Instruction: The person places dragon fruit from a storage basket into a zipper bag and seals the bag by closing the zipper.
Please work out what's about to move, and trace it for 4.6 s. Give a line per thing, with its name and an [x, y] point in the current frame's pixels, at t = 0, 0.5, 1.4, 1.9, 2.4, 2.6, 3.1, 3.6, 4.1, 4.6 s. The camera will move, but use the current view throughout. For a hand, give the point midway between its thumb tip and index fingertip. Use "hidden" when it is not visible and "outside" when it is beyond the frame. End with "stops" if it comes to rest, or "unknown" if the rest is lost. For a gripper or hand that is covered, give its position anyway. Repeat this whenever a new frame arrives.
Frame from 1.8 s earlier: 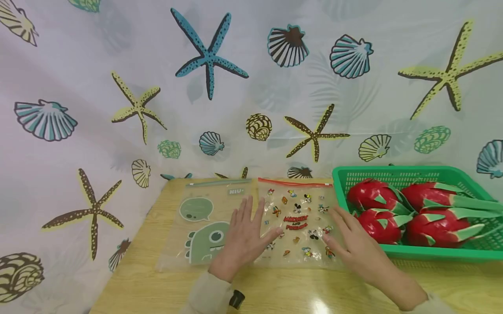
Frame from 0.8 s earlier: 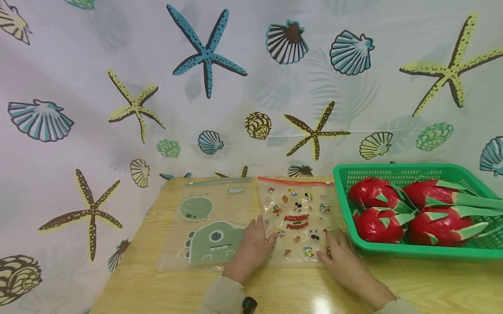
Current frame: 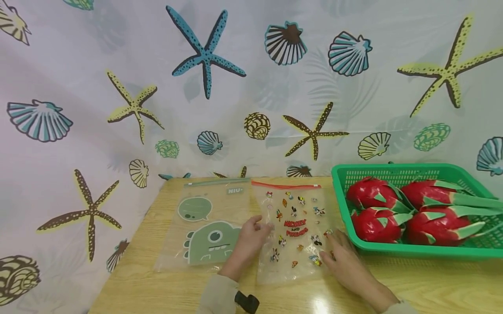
clear cartoon bag with red zipper: [293, 229] [298, 232] [305, 196] [319, 209] [298, 221] [292, 224] [290, 228] [288, 227] [287, 225] [298, 227]
left hand: [268, 216] [275, 218] [283, 230] [273, 223] [262, 225] [262, 229] [292, 237] [321, 219] [307, 218] [289, 207]
right hand: [322, 238] [312, 229] [303, 203] unknown

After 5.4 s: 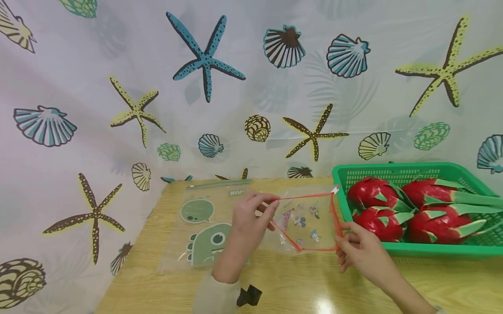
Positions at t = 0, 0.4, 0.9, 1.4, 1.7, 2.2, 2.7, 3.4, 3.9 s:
red dragon fruit: [380, 224] [380, 224] [380, 224] [379, 225] [379, 226] [376, 225] [377, 225] [378, 218] [381, 214]
left hand: [279, 200] [287, 200] [290, 202] stops
right hand: [330, 229] [332, 230] [353, 214] [370, 220] [368, 222] [364, 224] [364, 224] [370, 213] [378, 203]

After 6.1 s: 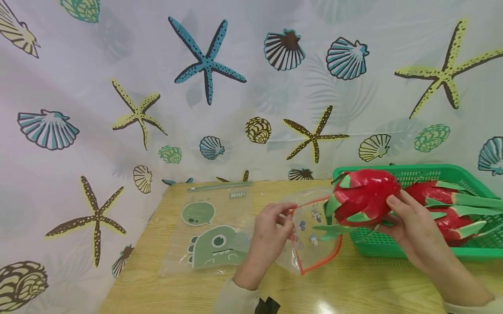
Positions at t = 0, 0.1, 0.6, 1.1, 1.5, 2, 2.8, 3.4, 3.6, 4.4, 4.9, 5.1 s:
clear cartoon bag with red zipper: [303, 234] [302, 235] [301, 235] [297, 231] [295, 222] [296, 213] [296, 213] [296, 213] [296, 213] [297, 213] [288, 220] [287, 222]
red dragon fruit: [364, 199] [360, 198] [351, 207] [333, 224] [328, 226] [323, 226] [323, 225] [319, 218] [320, 217] [316, 200] [315, 204] [313, 207]
left hand: [296, 209] [299, 210] [300, 205] [300, 202] [300, 202] [302, 204] [306, 209] [303, 207] [305, 207] [332, 214] [336, 222] [339, 226]
right hand: [379, 190] [375, 191] [368, 200] [347, 218] [337, 221] [326, 227] [327, 218] [318, 215] [317, 213] [325, 199] stops

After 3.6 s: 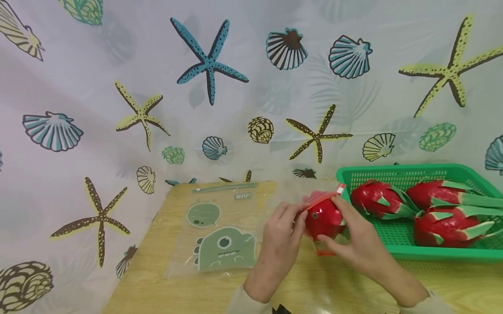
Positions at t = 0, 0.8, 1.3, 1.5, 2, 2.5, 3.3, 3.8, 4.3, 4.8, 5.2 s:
clear cartoon bag with red zipper: [299, 214] [300, 214] [291, 220] [290, 222] [284, 226] [302, 239] [305, 244] [304, 244] [303, 233] [306, 223] [307, 222]
red dragon fruit: [323, 217] [320, 200] [319, 205] [317, 207] [308, 213] [309, 228] [312, 233] [308, 232] [304, 228] [302, 222] [304, 223]
left hand: [308, 207] [335, 214] [340, 222] [343, 226] [340, 226] [307, 200] [308, 198] [303, 195] [289, 187] [274, 173] [270, 171]
right hand: [321, 214] [329, 199] [326, 197] [328, 197] [326, 199] [320, 213] [330, 247] [328, 238] [333, 212] [343, 182] [343, 172]

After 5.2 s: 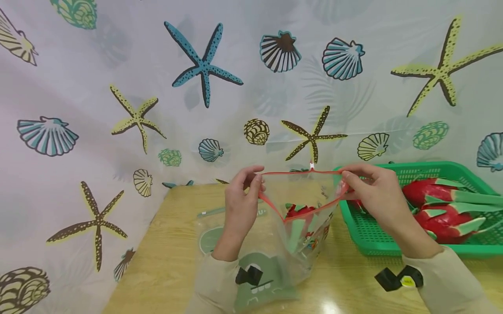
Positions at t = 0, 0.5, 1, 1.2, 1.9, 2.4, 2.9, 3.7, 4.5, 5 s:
clear bag with green dinosaur print: [240, 258] [240, 258] [242, 257] [238, 249] [226, 231] stops
red dragon fruit: [358, 203] [358, 203] [358, 203] [358, 203] [358, 203] [358, 203] [358, 203] [370, 196] stops
left hand: [265, 172] [269, 187] [275, 255] [270, 251] [269, 201] [287, 186] [287, 187] stops
right hand: [337, 172] [340, 174] [338, 173] [339, 173] [338, 175] [338, 176] [357, 175] [360, 192] [361, 196] [365, 193]

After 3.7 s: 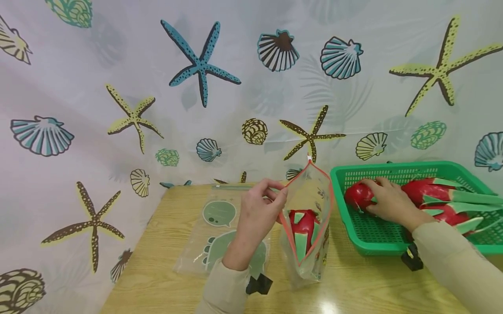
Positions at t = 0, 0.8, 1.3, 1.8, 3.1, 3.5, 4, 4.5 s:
red dragon fruit: [368, 196] [368, 200] [369, 198] [369, 190] [376, 153] [370, 145] [367, 129] [355, 141]
right hand: [359, 192] [360, 196] [363, 193] [365, 187] [385, 149] [381, 143] [390, 134] [381, 144]

